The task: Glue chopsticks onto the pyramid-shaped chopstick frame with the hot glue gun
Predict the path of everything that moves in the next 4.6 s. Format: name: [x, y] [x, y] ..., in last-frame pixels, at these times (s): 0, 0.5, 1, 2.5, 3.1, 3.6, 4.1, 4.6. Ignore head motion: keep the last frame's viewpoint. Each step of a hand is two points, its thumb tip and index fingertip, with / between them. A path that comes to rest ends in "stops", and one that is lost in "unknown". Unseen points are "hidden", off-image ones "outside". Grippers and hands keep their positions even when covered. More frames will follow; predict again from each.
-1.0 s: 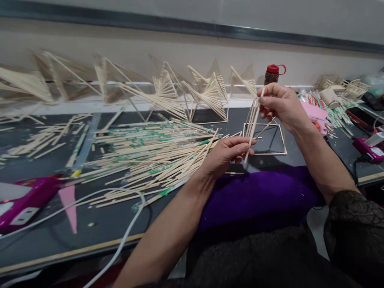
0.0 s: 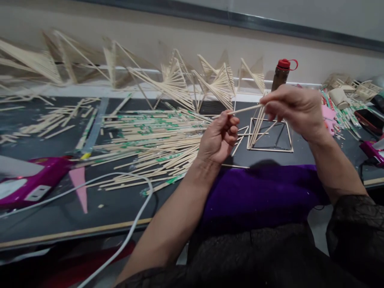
bare wooden chopstick: [246, 110] [267, 106] [261, 117] [272, 98] [269, 111] [265, 118] stops
left hand: [231, 106]/[232, 114] [248, 125]/[249, 127] [240, 136]/[243, 139] [246, 138]/[250, 141] [252, 136]/[253, 132] [255, 141]/[258, 135] stops
right hand: [264, 104]/[259, 106] [292, 79]/[291, 83] [280, 102]/[280, 105] [295, 64]/[294, 71] [280, 79]/[285, 78] [272, 89]/[277, 88] [271, 91]/[276, 90] [271, 89]/[274, 90]

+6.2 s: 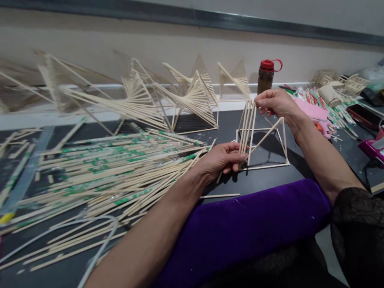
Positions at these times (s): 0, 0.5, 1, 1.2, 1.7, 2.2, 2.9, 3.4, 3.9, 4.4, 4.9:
right hand: [252, 104]/[257, 101] [253, 105]/[257, 103] [253, 106]/[254, 105] [253, 106]/[253, 105] [252, 106]/[254, 106] [251, 105]/[256, 104] [251, 104]/[256, 104] [267, 87]/[267, 86] [257, 173]/[257, 177] [247, 164]/[251, 169] [248, 163]/[250, 169]

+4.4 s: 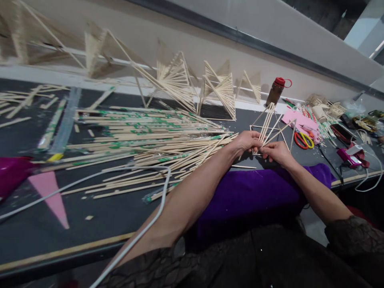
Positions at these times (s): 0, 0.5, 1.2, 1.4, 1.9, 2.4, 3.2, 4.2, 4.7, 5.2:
bare wooden chopstick: [268, 130] [269, 130] [268, 129] [269, 128] [253, 151] [264, 183] [286, 161] [286, 154] [279, 141] [271, 133]
scissors with red and yellow handles: [301, 137] [301, 137] [301, 137] [301, 137] [301, 137] [301, 137] hidden [339, 110] [304, 128] [293, 135]
left hand: [263, 146]/[265, 140] [263, 146]/[265, 141] [264, 146]/[262, 143] [265, 146]/[262, 142] [278, 148]/[270, 151] [281, 162]/[274, 160] [302, 150]/[294, 149] [300, 140]/[289, 139] [290, 127]/[282, 124] [281, 122]/[276, 122]
right hand: [259, 149]/[261, 154] [259, 149]/[259, 154] [258, 150]/[259, 155] [260, 149]/[260, 156] [280, 153]/[281, 157] [279, 156]/[279, 158] unknown

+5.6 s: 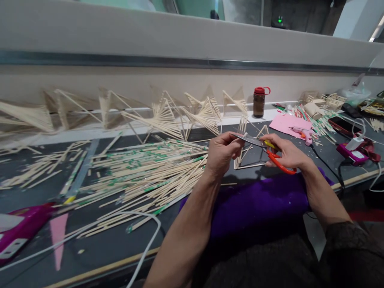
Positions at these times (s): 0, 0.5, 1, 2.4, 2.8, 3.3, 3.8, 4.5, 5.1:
bare wooden chopstick: [235, 154] [241, 153] [247, 152] [239, 141] [242, 143] [251, 143] [248, 147] [243, 153] [250, 144]
left hand: [245, 142]/[244, 140] [249, 146]/[246, 145] [253, 142]/[245, 144] [242, 137]/[241, 139] [245, 139]/[247, 145] [250, 146]/[250, 151] [262, 147]/[260, 154] [247, 142]/[245, 142] [251, 146]/[251, 149]
right hand: [265, 165]/[259, 142] [264, 165]/[257, 142] [272, 153]/[260, 140] [273, 153]/[262, 146] [274, 155]/[265, 151] [267, 160]/[261, 147] [275, 159]/[260, 147] [272, 153]/[263, 148] [263, 160]/[258, 142]

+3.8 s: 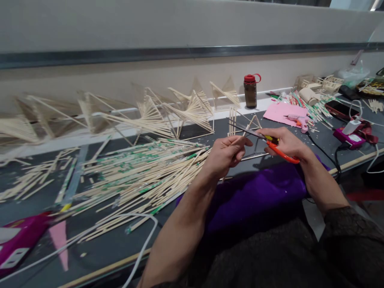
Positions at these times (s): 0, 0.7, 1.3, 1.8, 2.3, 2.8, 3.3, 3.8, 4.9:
bare wooden chopstick: [237, 140] [234, 147] [242, 136] [237, 142] [238, 170] [236, 138] [235, 138] [236, 139] [235, 142]
left hand: [251, 139]/[251, 146] [237, 135]/[235, 135] [242, 139]/[244, 141] [252, 140]/[250, 147] [248, 144]/[251, 155] [239, 136]/[239, 137] [241, 140]/[242, 145] [244, 140]/[247, 147] [245, 137]/[241, 141]
right hand: [268, 150]/[252, 139] [265, 144]/[256, 140] [257, 152]/[251, 134] [268, 150]/[251, 139] [269, 153]/[252, 141] [265, 146]/[253, 136] [254, 154]/[250, 134] [261, 150]/[248, 135] [258, 150]/[250, 134]

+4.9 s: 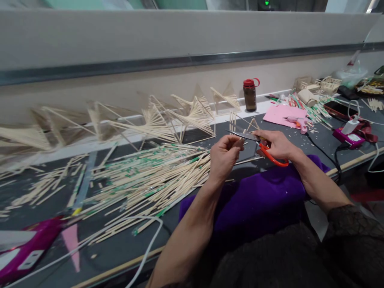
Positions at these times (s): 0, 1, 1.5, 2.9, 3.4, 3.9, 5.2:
bare wooden chopstick: [236, 145] [234, 157] [236, 144] [237, 143] [234, 149] [233, 147] [236, 147]
left hand: [245, 140]/[241, 143] [247, 142]/[247, 156] [247, 139]/[246, 147] [241, 142]/[241, 145] [241, 145]/[242, 148] [241, 145]/[242, 146] [242, 143]/[243, 153]
right hand: [258, 151]/[250, 137] [255, 161]/[246, 139] [261, 151]/[249, 141] [258, 151]/[248, 138] [256, 154]/[247, 140] [256, 153]/[247, 138] [252, 161]/[245, 139]

